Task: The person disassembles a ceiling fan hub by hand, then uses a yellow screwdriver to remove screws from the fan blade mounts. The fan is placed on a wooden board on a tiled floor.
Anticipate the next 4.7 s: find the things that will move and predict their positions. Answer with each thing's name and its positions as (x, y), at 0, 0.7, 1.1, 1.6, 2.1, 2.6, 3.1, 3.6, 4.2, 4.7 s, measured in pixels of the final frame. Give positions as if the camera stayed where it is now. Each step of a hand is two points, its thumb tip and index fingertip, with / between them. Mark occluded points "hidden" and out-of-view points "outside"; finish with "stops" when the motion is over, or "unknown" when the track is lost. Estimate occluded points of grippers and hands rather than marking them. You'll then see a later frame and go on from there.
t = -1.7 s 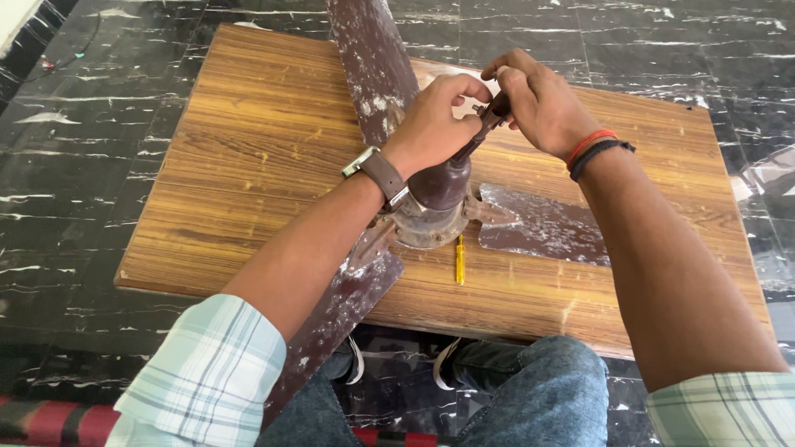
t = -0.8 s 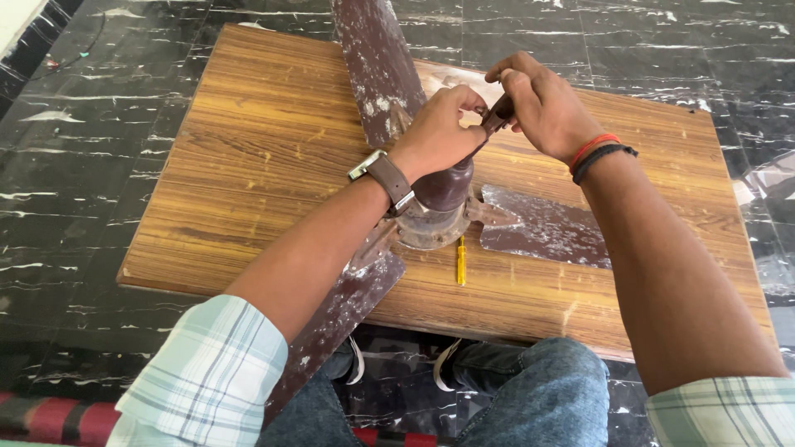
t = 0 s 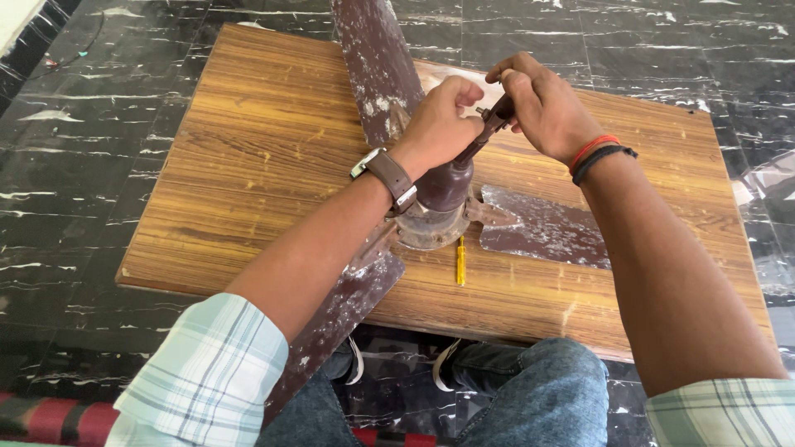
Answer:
brown three-blade ceiling fan: (436, 202) (435, 203) (435, 203) (438, 202) (437, 204) (438, 211) (418, 187) (432, 189) (434, 199) (443, 187)
yellow screwdriver: (460, 260) (460, 260) (460, 260) (460, 260) (460, 260) (460, 260) (460, 260) (450, 275) (464, 256) (459, 252)
left hand: (479, 121)/(479, 95) (481, 111)/(481, 111) (483, 106)/(480, 112) (484, 107)/(483, 110) (484, 105)/(476, 119) (480, 131)/(457, 123) (349, 316)/(363, 276) (341, 311)/(357, 274) (523, 122)/(511, 78) (495, 68)/(471, 45)
right hand: (514, 73)/(494, 81) (512, 75)/(494, 83) (509, 76)/(493, 82) (510, 76)/(493, 83) (508, 76)/(492, 82) (517, 65)/(513, 49) (463, 271)/(474, 263) (456, 290)/(464, 269) (459, 263)/(474, 248) (452, 257)/(464, 249)

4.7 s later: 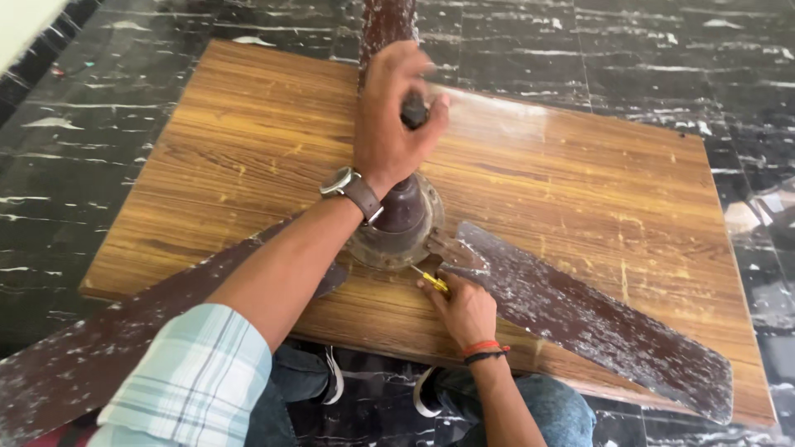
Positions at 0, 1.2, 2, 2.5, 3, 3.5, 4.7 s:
brown three-blade ceiling fan: (396, 220) (382, 211) (380, 211) (393, 217) (395, 217) (399, 214) (401, 223)
yellow screwdriver: (430, 279) (477, 247) (459, 232) (459, 239) (461, 242) (465, 240) (458, 236)
left hand: (451, 99)/(427, 75) (440, 157)/(428, 174) (453, 151)/(439, 163) (450, 162)/(425, 122) (525, 120)/(479, 102) (524, 89)/(502, 95) (533, 108)/(494, 104)
right hand: (425, 284)/(440, 275) (482, 246)/(486, 245) (456, 234)/(475, 227) (455, 238)/(472, 225) (456, 239)/(472, 226) (465, 241)/(481, 235) (451, 234)/(469, 230)

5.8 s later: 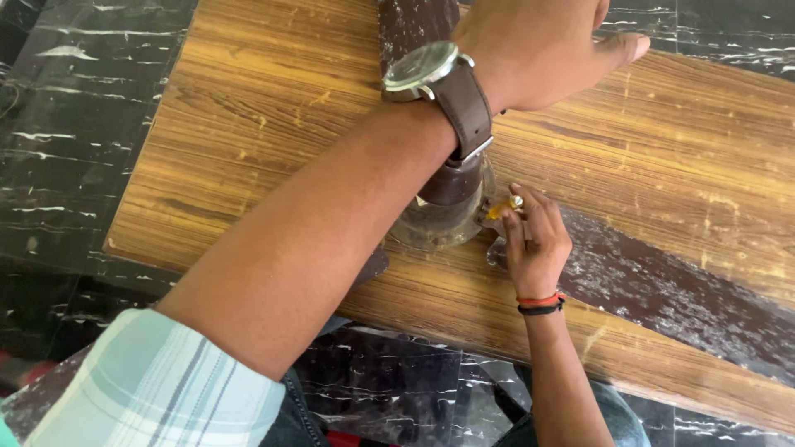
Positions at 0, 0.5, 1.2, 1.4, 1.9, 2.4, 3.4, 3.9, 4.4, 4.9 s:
left hand: (642, 44)/(579, 44) (627, 35)/(599, 37) (625, 46)/(579, 45) (627, 35)/(598, 35) (619, 40)/(572, 49) (630, 29)/(591, 36) (622, 39)/(570, 53) (632, 28)/(609, 33) (619, 36)/(577, 49) (626, 28)/(600, 31)

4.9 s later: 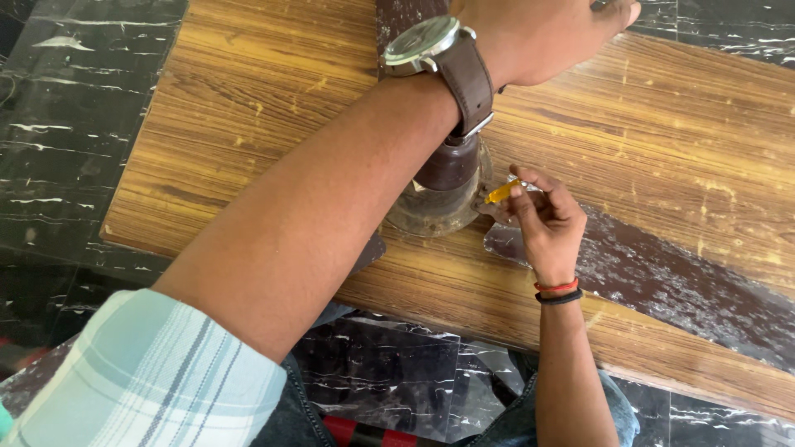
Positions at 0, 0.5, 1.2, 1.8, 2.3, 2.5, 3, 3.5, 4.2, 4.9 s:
left hand: (631, 5)/(605, 9) (635, 1)/(605, 9) (628, 4)/(592, 18) (625, 13)/(570, 32) (627, 14)/(578, 29) (628, 19)/(572, 32) (634, 5)/(598, 12) (626, 18)/(571, 31) (625, 20)/(568, 33) (628, 14)/(577, 17)

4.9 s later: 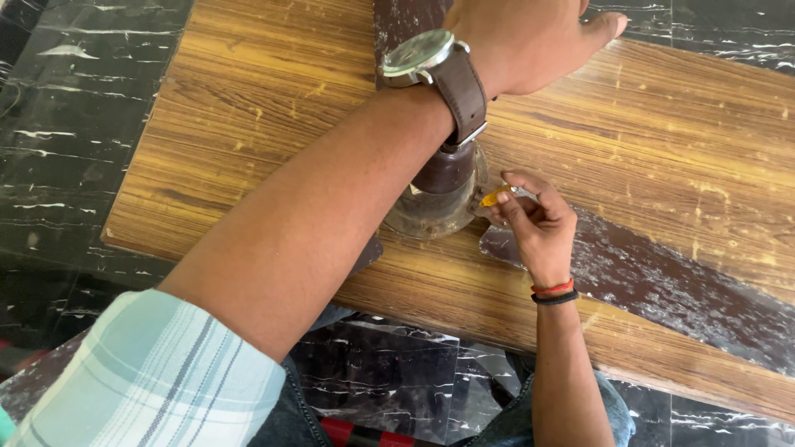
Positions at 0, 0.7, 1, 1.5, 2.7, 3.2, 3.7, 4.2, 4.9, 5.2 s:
left hand: (618, 21)/(568, 25) (613, 26)/(573, 19) (616, 29)/(576, 15) (615, 35)/(572, 11) (620, 24)/(570, 35) (614, 32)/(565, 38) (618, 24)/(572, 37) (619, 18)/(587, 22) (618, 22)/(576, 32) (622, 19)/(589, 26)
right hand: (506, 198)/(509, 178) (507, 196)/(511, 174) (511, 194)/(514, 172) (506, 196)/(508, 176) (508, 190)/(510, 172) (503, 197)/(513, 177) (513, 195)/(529, 158) (511, 196)/(511, 176) (511, 196)/(515, 176) (515, 193)/(519, 171)

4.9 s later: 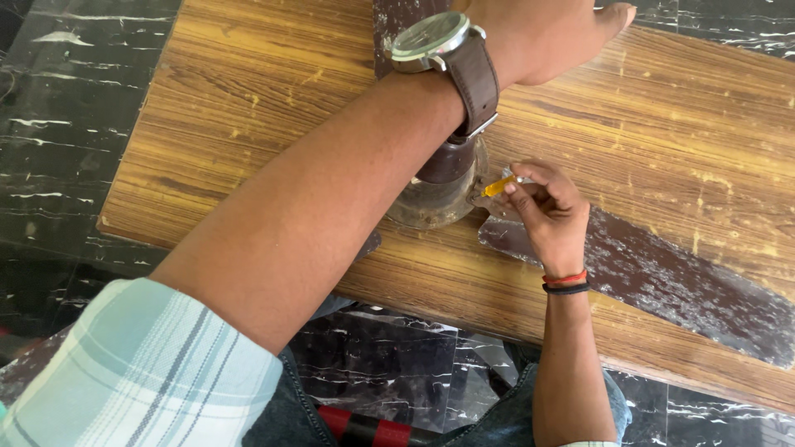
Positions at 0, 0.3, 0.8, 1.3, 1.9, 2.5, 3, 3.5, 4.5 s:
right hand: (512, 189)/(516, 168) (516, 186)/(520, 163) (507, 191)/(510, 169) (518, 186)/(514, 166) (506, 189)/(507, 166) (507, 191)/(510, 166) (511, 188)/(509, 166) (513, 187)/(525, 153) (515, 187)/(522, 165)

